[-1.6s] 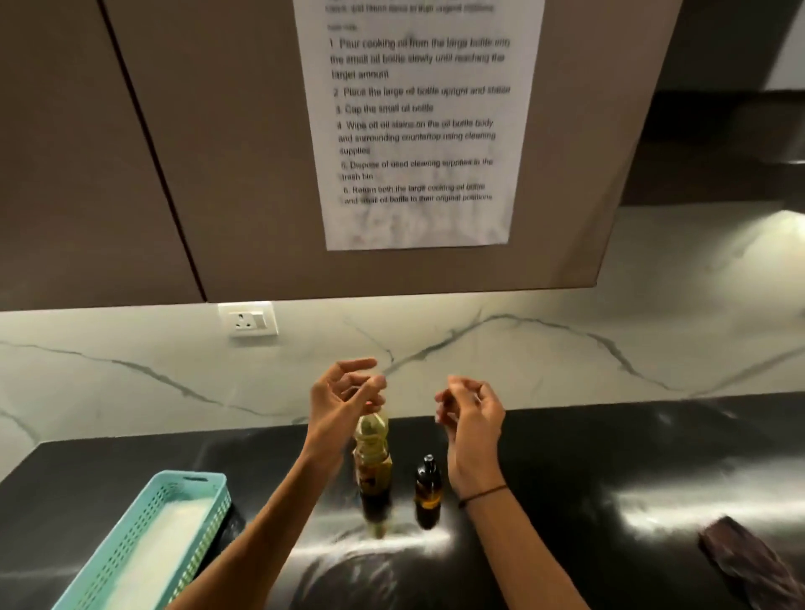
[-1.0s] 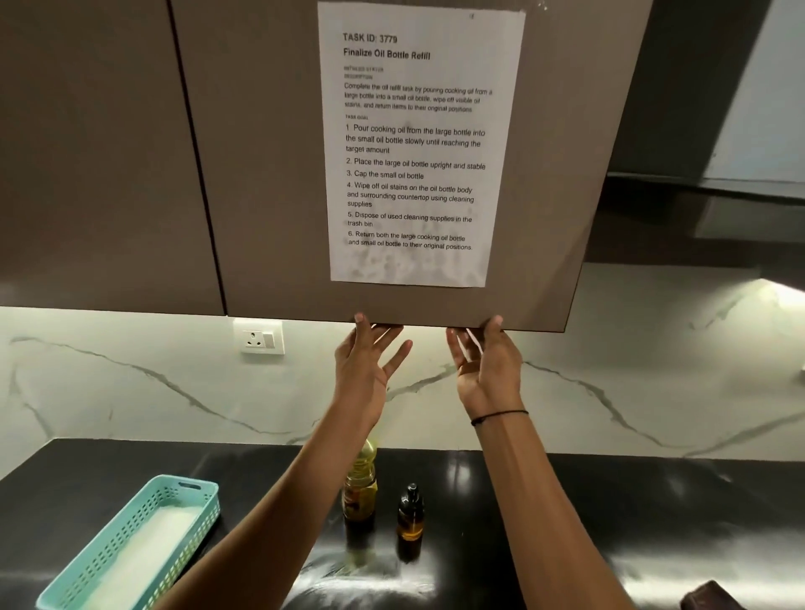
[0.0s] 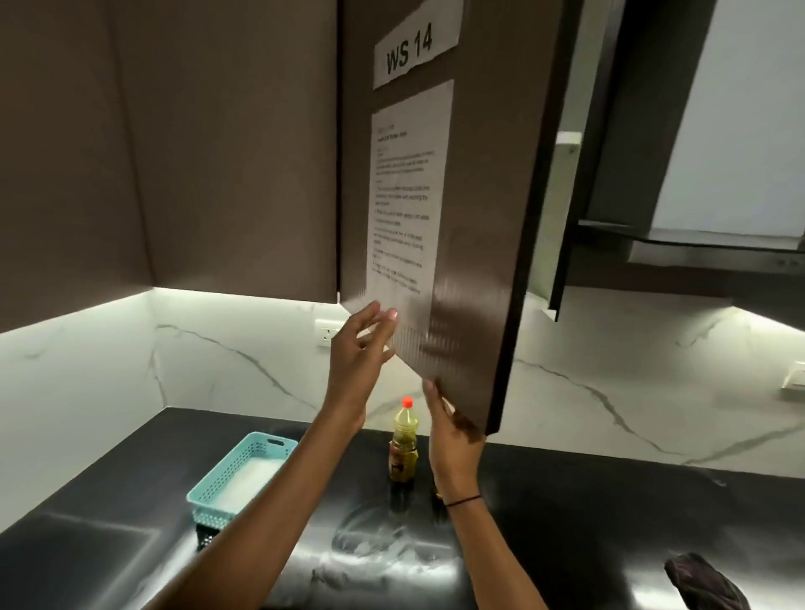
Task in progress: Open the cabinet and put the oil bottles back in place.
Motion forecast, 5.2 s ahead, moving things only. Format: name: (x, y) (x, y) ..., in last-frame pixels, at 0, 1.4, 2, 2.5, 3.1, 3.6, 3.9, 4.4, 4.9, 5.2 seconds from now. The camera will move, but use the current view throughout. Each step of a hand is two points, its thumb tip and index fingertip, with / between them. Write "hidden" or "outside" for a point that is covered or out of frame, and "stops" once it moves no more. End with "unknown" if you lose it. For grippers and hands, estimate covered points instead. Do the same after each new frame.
brown cabinet door with paper signs: (428, 163) (243, 175) (223, 183) stops
large oil bottle with red cap: (404, 444) (404, 444) (404, 444) (406, 434) (400, 438) (396, 428) (404, 359) (427, 225) stops
left hand: (394, 306)/(383, 298) (172, 390)/(169, 375) (357, 435)/(358, 428) (389, 429)/(387, 423) (383, 435)/(377, 425) (408, 466)/(382, 449) (416, 416)/(404, 410) (442, 272)/(423, 273) (438, 267)/(407, 270) (436, 263)/(406, 260)
right hand: (431, 382)/(451, 372) (238, 375)/(234, 370) (364, 417)/(370, 410) (397, 429)/(422, 412) (391, 430)/(407, 411) (383, 406)/(409, 384) (390, 330)/(420, 305) (409, 191)/(435, 182) (410, 201)/(434, 191) (411, 203)/(437, 191)

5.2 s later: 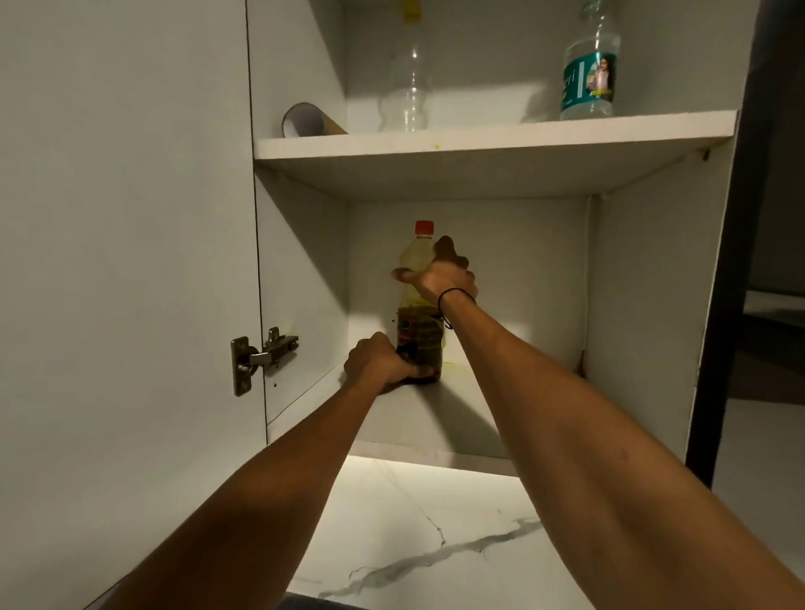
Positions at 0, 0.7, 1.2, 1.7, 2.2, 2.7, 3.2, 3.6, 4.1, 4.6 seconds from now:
left hand: (438, 368)/(391, 360) (414, 368)/(399, 377) (364, 509)/(364, 506) outside outside outside outside outside outside outside
right hand: (390, 271)/(436, 250) (408, 299)/(449, 282) (349, 449)/(389, 424) outside outside outside outside outside outside outside

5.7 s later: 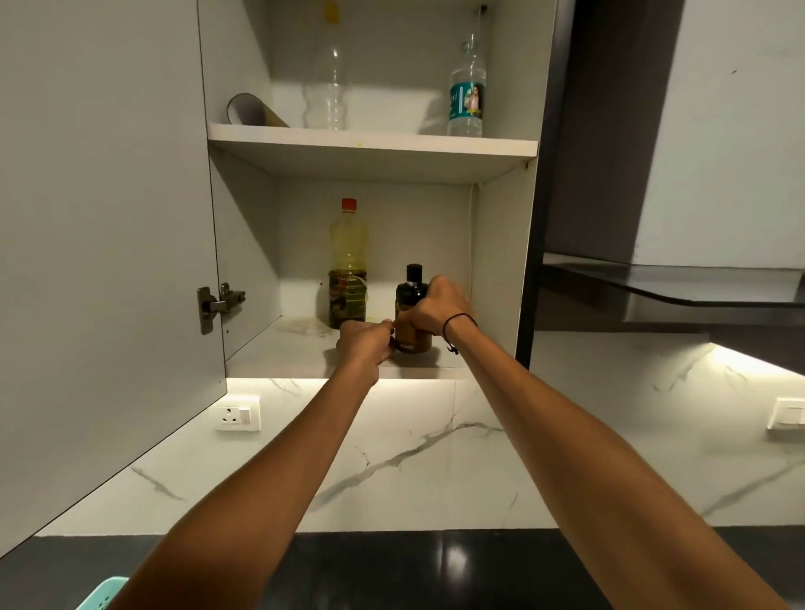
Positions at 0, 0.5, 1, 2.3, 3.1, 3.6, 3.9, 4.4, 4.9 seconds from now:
brown cabinet door with paper signs: (107, 226) (107, 226) (107, 226) (107, 226) (31, 116) (308, 180) (376, 151) (387, 143) (379, 150)
small dark oil bottle with black cap: (413, 312) (408, 300) (415, 294) (392, 316) (392, 316) hidden hidden hidden hidden
left hand: (393, 327)/(386, 332) (391, 309)/(389, 305) (390, 313)/(389, 308) (117, 545)/(189, 519) outside/(77, 565) (254, 529)/(275, 499) (366, 479)/(349, 463) (419, 430)/(395, 424) (401, 391)/(390, 429)
right hand: (399, 315)/(422, 296) (402, 291)/(413, 290) (403, 301)/(417, 291) (129, 349)/(211, 331) unknown

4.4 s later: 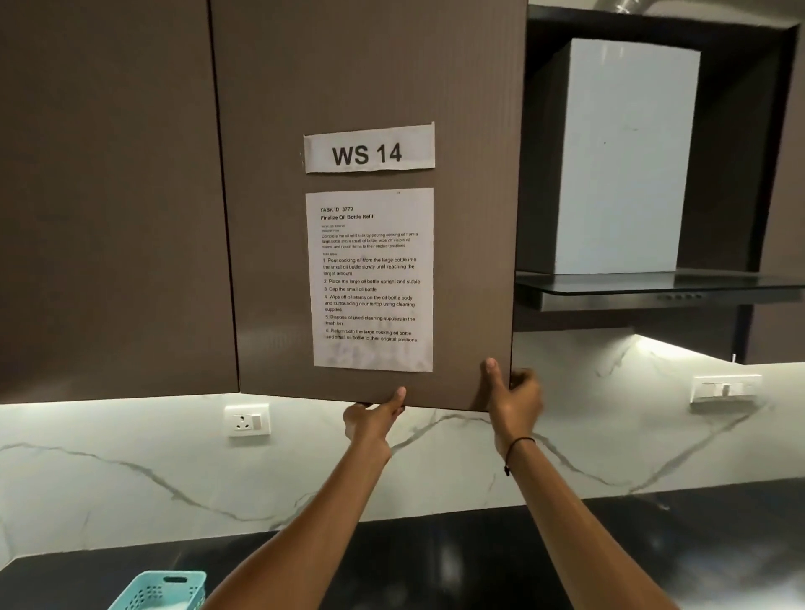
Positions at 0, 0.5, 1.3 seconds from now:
left hand: (408, 399)/(390, 399) (392, 376)/(385, 406) (380, 372)/(374, 409)
right hand: (489, 360)/(501, 373) (477, 339)/(504, 357) (471, 339)/(490, 362)

